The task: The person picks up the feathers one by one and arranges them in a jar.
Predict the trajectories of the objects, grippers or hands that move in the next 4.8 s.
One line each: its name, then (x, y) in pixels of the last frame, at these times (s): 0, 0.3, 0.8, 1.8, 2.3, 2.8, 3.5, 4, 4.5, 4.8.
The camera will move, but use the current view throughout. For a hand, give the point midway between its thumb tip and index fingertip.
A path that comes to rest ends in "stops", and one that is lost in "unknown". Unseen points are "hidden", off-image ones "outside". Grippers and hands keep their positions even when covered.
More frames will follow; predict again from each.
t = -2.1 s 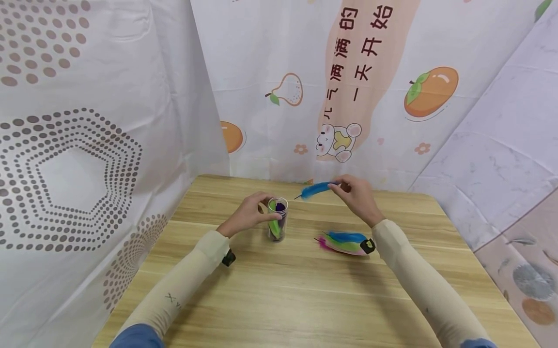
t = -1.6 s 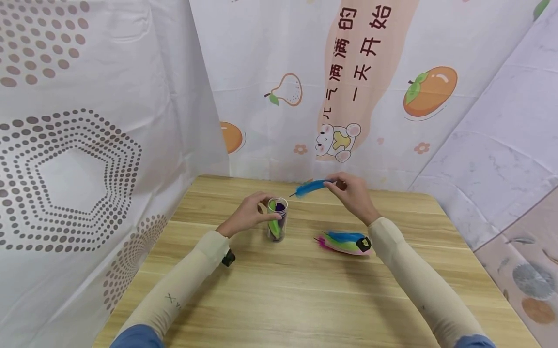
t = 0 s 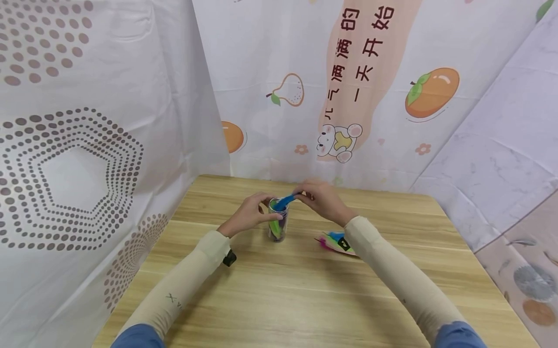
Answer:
blue feather: (283, 203) (282, 202) (281, 207) (281, 221) stops
blue feather: (337, 236) (337, 236) (337, 236) (337, 236) (337, 236) (337, 236) (337, 236) (337, 236) (337, 236) (350, 239)
right hand: (293, 198) (290, 195) (285, 199) (290, 200) (310, 206) (327, 214) (344, 227) (353, 238) (355, 249) (355, 252)

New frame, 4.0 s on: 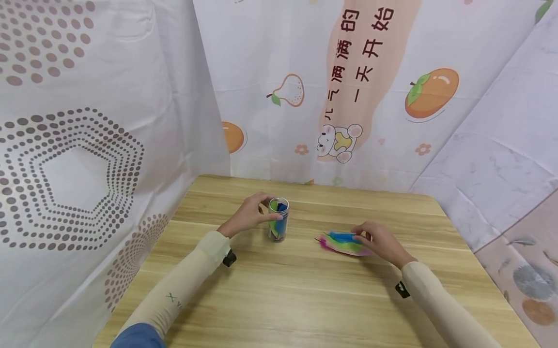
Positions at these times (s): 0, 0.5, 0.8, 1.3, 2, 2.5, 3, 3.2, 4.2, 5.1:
blue feather: (345, 238) (345, 238) (348, 237) (345, 237) (344, 236) (346, 235) (346, 233) (346, 231) (345, 217) (339, 206)
right hand: (353, 239) (355, 250) (355, 252) (360, 240) (360, 243) (363, 238) (363, 233) (363, 231) (362, 215) (355, 203)

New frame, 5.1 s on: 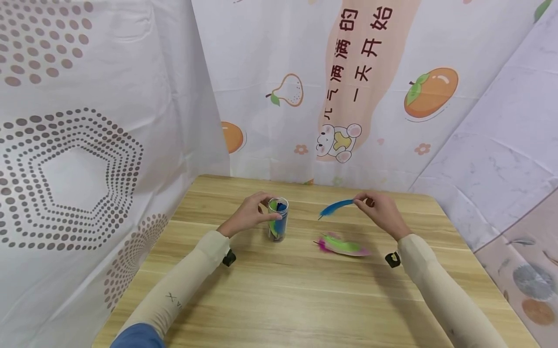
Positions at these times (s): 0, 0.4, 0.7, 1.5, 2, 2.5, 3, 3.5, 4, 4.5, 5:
blue feather: (336, 206) (331, 202) (327, 200) (318, 196) (311, 192) (303, 189) (289, 195) (283, 202) (281, 211) (280, 217) (279, 219)
right hand: (354, 203) (350, 198) (346, 196) (338, 190) (330, 186) (322, 182) (308, 187) (298, 193) (290, 201) (282, 204) (277, 206)

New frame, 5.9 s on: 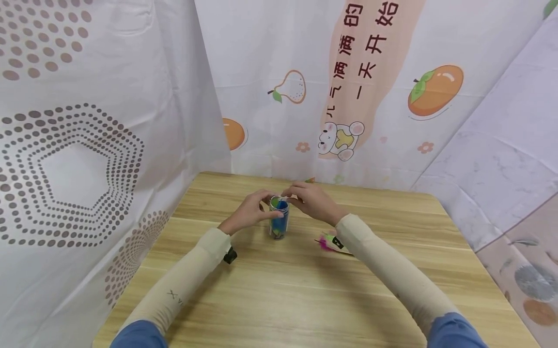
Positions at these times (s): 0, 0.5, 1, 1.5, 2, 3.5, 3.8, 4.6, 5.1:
light green feather: (331, 239) (331, 239) (331, 239) (331, 239) (331, 239) (343, 243) (345, 244) (344, 242) (345, 235)
right hand: (283, 200) (275, 205) (276, 202) (304, 200) (327, 213) (353, 249) (356, 251) (358, 242) (358, 236)

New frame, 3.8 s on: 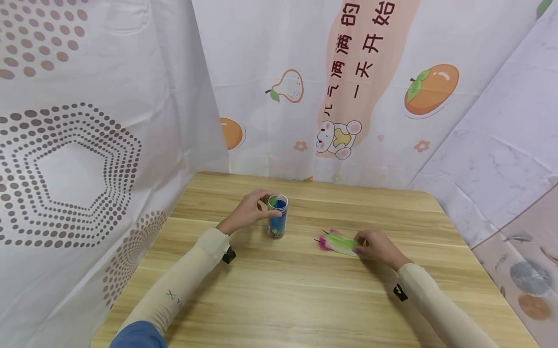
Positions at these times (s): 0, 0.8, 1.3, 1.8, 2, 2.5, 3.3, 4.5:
light green feather: (343, 242) (343, 240) (343, 233) (345, 228) (344, 226) (342, 232) (345, 230) (343, 215)
right hand: (354, 249) (356, 240) (356, 235) (359, 228) (358, 228) (356, 235) (359, 229) (357, 211)

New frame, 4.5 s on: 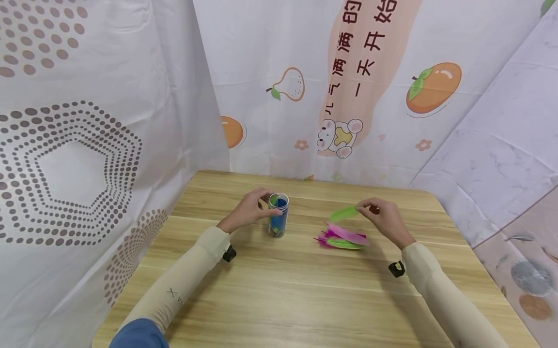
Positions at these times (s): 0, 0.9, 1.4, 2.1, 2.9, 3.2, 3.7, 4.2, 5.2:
light green feather: (344, 214) (335, 204) (330, 200) (320, 190) (307, 186) (298, 189) (285, 197) (278, 201) (276, 210)
right hand: (358, 210) (348, 200) (344, 195) (334, 185) (320, 180) (309, 182) (293, 190) (282, 192) (277, 201)

